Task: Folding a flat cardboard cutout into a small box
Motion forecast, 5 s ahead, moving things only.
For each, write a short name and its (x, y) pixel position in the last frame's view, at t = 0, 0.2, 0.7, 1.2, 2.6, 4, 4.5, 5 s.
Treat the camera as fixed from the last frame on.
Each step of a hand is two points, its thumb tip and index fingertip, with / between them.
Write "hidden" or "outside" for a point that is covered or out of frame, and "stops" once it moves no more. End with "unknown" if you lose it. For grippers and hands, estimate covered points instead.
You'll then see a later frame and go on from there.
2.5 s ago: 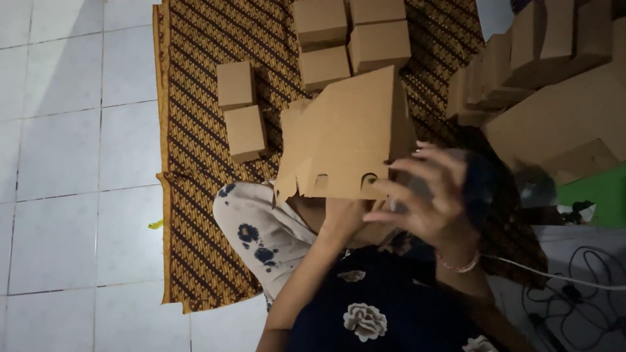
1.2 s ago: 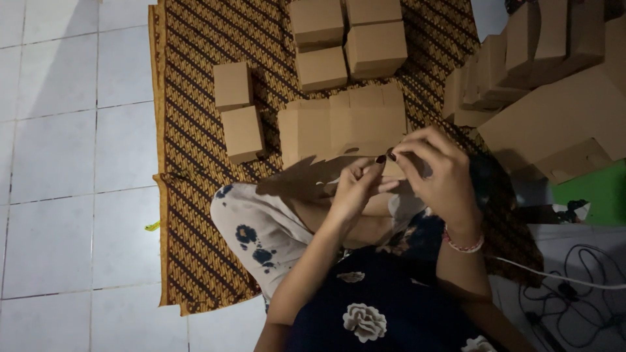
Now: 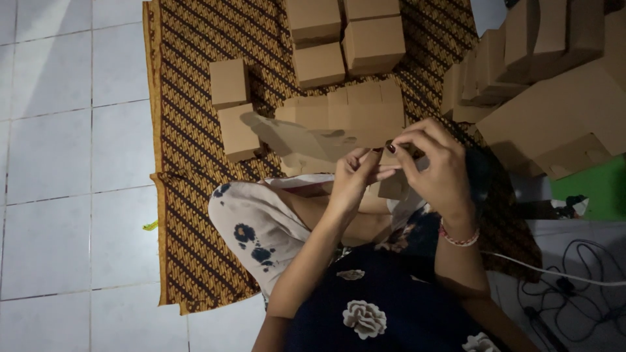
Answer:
brown cardboard box cutout: (331, 149) (331, 149) (333, 149) (334, 149) (338, 160) (350, 145) (347, 151) (346, 153)
left hand: (377, 150)/(381, 150) (377, 152)/(381, 150) (376, 154)/(380, 152) (369, 157)/(371, 166) (388, 162)/(383, 165) (345, 144)/(347, 139) (336, 164)/(345, 148) (356, 176)/(359, 161)
right hand: (397, 142)/(394, 143) (395, 141)/(393, 144) (393, 145)/(391, 147) (392, 150)/(393, 151) (381, 154)/(373, 154) (392, 129)/(393, 125) (381, 131)/(380, 129) (379, 134)/(378, 135)

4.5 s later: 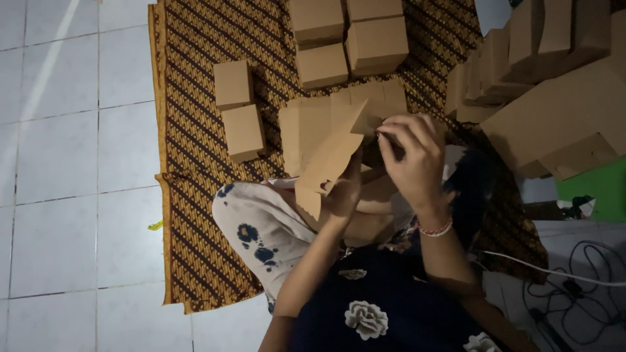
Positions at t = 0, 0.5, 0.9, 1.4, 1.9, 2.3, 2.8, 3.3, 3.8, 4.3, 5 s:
brown cardboard box cutout: (347, 152) (347, 153) (347, 156) (349, 156) (347, 156) (349, 160) (335, 142) (325, 126) (336, 131) (343, 144) (356, 142)
left hand: (337, 164)/(346, 149) (358, 176)/(361, 161) (345, 172)/(347, 159) (354, 169)/(357, 161) (360, 161)/(364, 151) (369, 159)/(377, 150) (334, 143)/(338, 143) (272, 139)/(286, 133) (291, 150)/(302, 146) (311, 153)/(324, 145) (355, 150)/(351, 135)
right hand: (381, 130)/(379, 129) (379, 134)/(377, 134) (377, 136)/(375, 136) (371, 138)/(371, 137) (369, 138)/(370, 136) (370, 141)/(371, 140) (370, 152)/(356, 144) (421, 126)/(420, 103) (388, 126)/(395, 102) (399, 123)/(411, 126) (404, 124)/(405, 110)

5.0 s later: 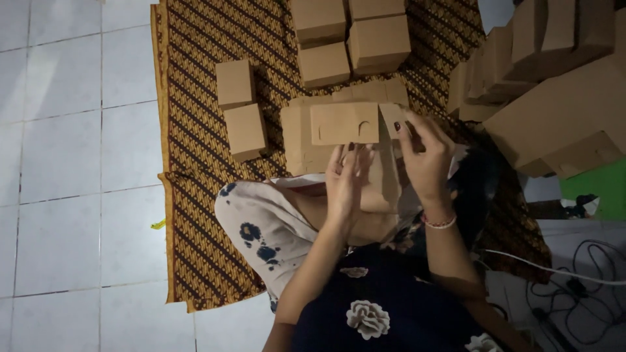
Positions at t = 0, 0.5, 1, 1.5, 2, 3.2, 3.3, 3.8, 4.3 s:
left hand: (355, 150)/(351, 135) (331, 142)/(337, 136) (343, 140)/(351, 137) (344, 138)/(354, 140) (363, 145)/(349, 128) (354, 144)/(356, 141) (356, 141)/(359, 138) (356, 138)/(359, 147) (357, 138)/(361, 146)
right hand: (404, 123)/(404, 109) (398, 128)/(379, 126) (373, 144)/(370, 139) (366, 139)/(367, 125) (368, 131)/(364, 126) (372, 131)/(369, 132) stops

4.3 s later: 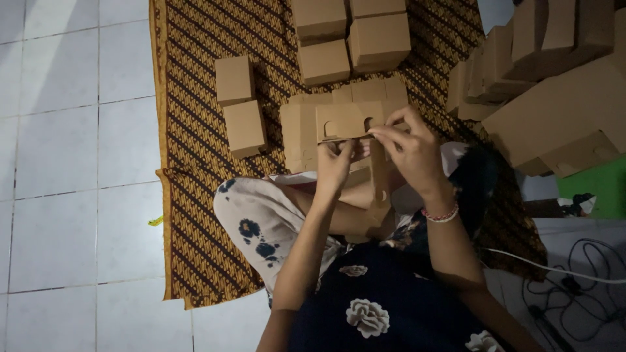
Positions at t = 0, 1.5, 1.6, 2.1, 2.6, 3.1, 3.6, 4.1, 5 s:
brown cardboard box cutout: (360, 142) (350, 134) (344, 133) (333, 132) (351, 141) (357, 141) (350, 154) (348, 156) (341, 148)
left hand: (359, 136)/(363, 144) (323, 123)/(352, 127) (318, 126)/(349, 126) (308, 131)/(334, 121) (332, 135)/(334, 130) (369, 148)/(371, 158) (367, 146)/(370, 154) (365, 139)/(364, 154) (360, 134)/(363, 132)
right hand: (377, 130)/(374, 130) (373, 139)/(363, 117) (375, 140)/(372, 116) (374, 151)/(381, 147) (373, 138)/(378, 141) (374, 126)/(381, 133) (376, 130)/(382, 131) (379, 128)/(377, 125) (378, 129)/(369, 114)

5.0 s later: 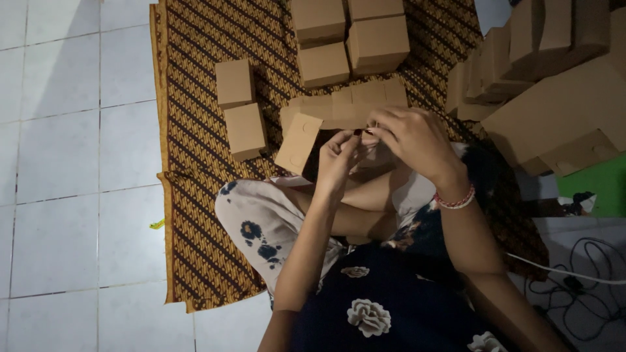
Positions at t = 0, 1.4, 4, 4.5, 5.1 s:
brown cardboard box cutout: (340, 149) (345, 149) (363, 150) (363, 150) (355, 147)
right hand: (376, 129)/(368, 115) (374, 140)/(362, 136) (386, 130)/(383, 129) (389, 130)/(383, 130) (388, 127)/(385, 122)

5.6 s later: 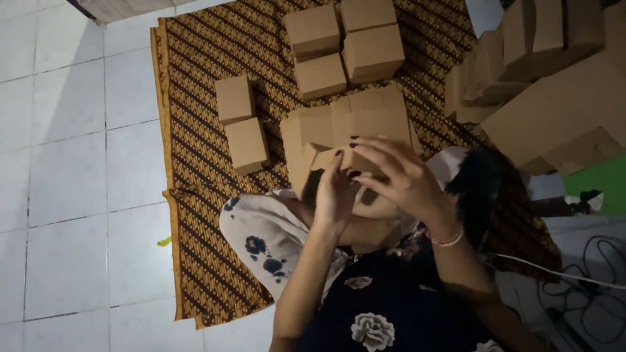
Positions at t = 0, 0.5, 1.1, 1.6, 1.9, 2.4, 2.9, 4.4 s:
brown cardboard box cutout: (352, 174) (347, 164) (337, 165) (352, 179) (351, 181) (344, 157) (341, 158) (330, 156)
left hand: (339, 160)/(353, 151) (287, 149)/(297, 151) (272, 150)/(277, 161) (334, 150)/(342, 155) (343, 152)/(344, 166) (349, 159)/(345, 148) (353, 162)/(349, 144) (360, 169)/(348, 144)
right hand: (356, 177)/(355, 146) (406, 158)/(403, 126) (380, 156)/(386, 140) (372, 150)/(380, 137) (376, 151)/(377, 143) (376, 143)/(377, 144) (369, 143)/(373, 145) (357, 157)/(358, 147)

